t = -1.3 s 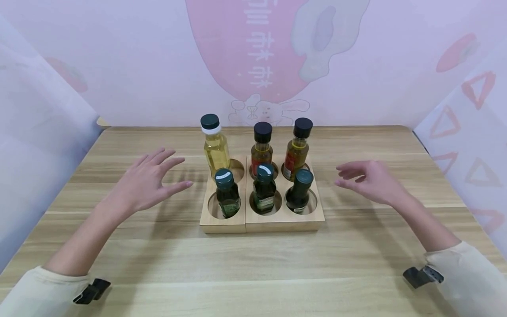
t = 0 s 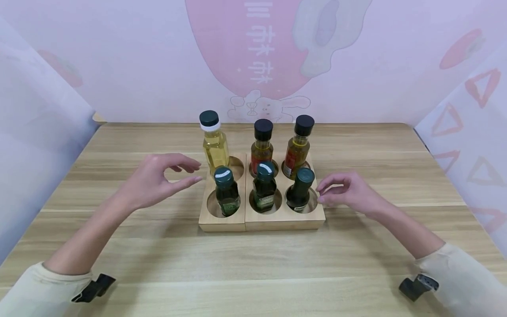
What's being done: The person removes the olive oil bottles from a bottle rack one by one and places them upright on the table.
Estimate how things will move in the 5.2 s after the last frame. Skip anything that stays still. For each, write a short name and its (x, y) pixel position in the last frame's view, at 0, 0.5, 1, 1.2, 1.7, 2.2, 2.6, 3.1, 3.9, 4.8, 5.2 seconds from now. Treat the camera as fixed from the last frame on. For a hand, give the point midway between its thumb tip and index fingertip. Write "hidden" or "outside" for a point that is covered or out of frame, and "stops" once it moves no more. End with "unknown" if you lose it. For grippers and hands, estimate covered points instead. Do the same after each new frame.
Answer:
small dark green olive oil bottle: (227, 191) (227, 191) (227, 191) (227, 191) (227, 191) (228, 192) (228, 191) (228, 191) (227, 190) (221, 182) (218, 177)
left hand: (191, 173) (202, 179) (209, 179) (210, 179) (216, 180) (217, 181) (218, 180) (217, 180) (216, 177) (209, 165) (205, 159)

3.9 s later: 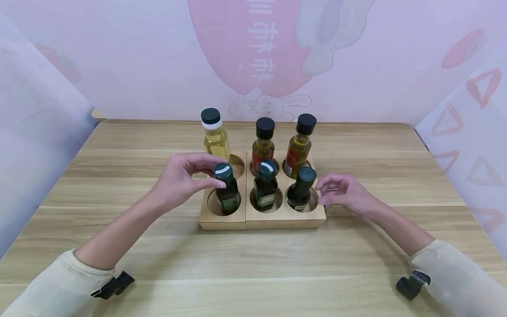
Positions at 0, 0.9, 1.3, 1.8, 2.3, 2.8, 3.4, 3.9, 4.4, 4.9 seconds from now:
small dark green olive oil bottle: (227, 188) (222, 180) (219, 176) (210, 169) (203, 164) (192, 161) (183, 155) (180, 149) (180, 147) (179, 145)
left hand: (217, 175) (210, 164) (206, 157) (196, 147) (187, 141) (176, 136) (167, 130) (164, 126) stops

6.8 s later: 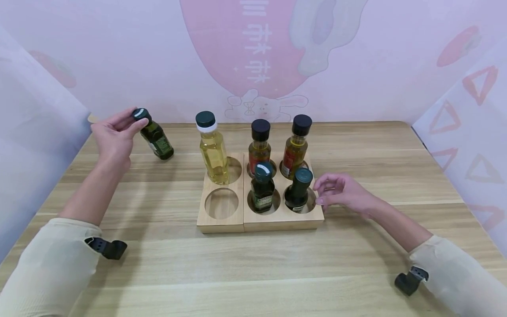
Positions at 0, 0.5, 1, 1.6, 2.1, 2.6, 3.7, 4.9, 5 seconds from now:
left hand: (135, 112) (130, 113) (130, 113) (132, 114) (125, 109) (135, 107) (181, 121) (190, 118) (190, 117)

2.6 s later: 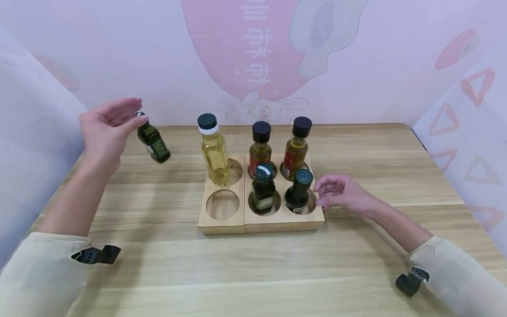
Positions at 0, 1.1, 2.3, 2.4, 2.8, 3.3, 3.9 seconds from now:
left hand: (138, 109) (183, 124) (192, 120) (192, 120) (192, 120) (193, 120) (202, 128)

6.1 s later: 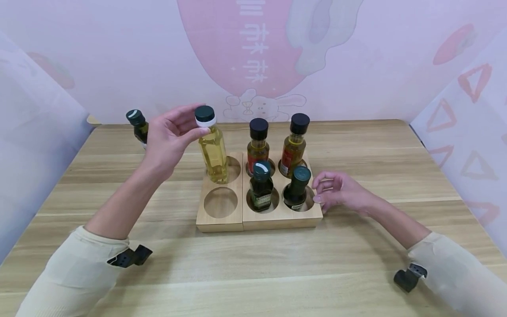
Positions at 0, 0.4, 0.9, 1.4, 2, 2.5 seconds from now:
tall clear bottle of yellow oil: (212, 145) (211, 144) (211, 143) (209, 140) (209, 139) (203, 132)
left hand: (200, 119) (198, 117) (198, 114) (195, 111) (194, 109) (186, 102)

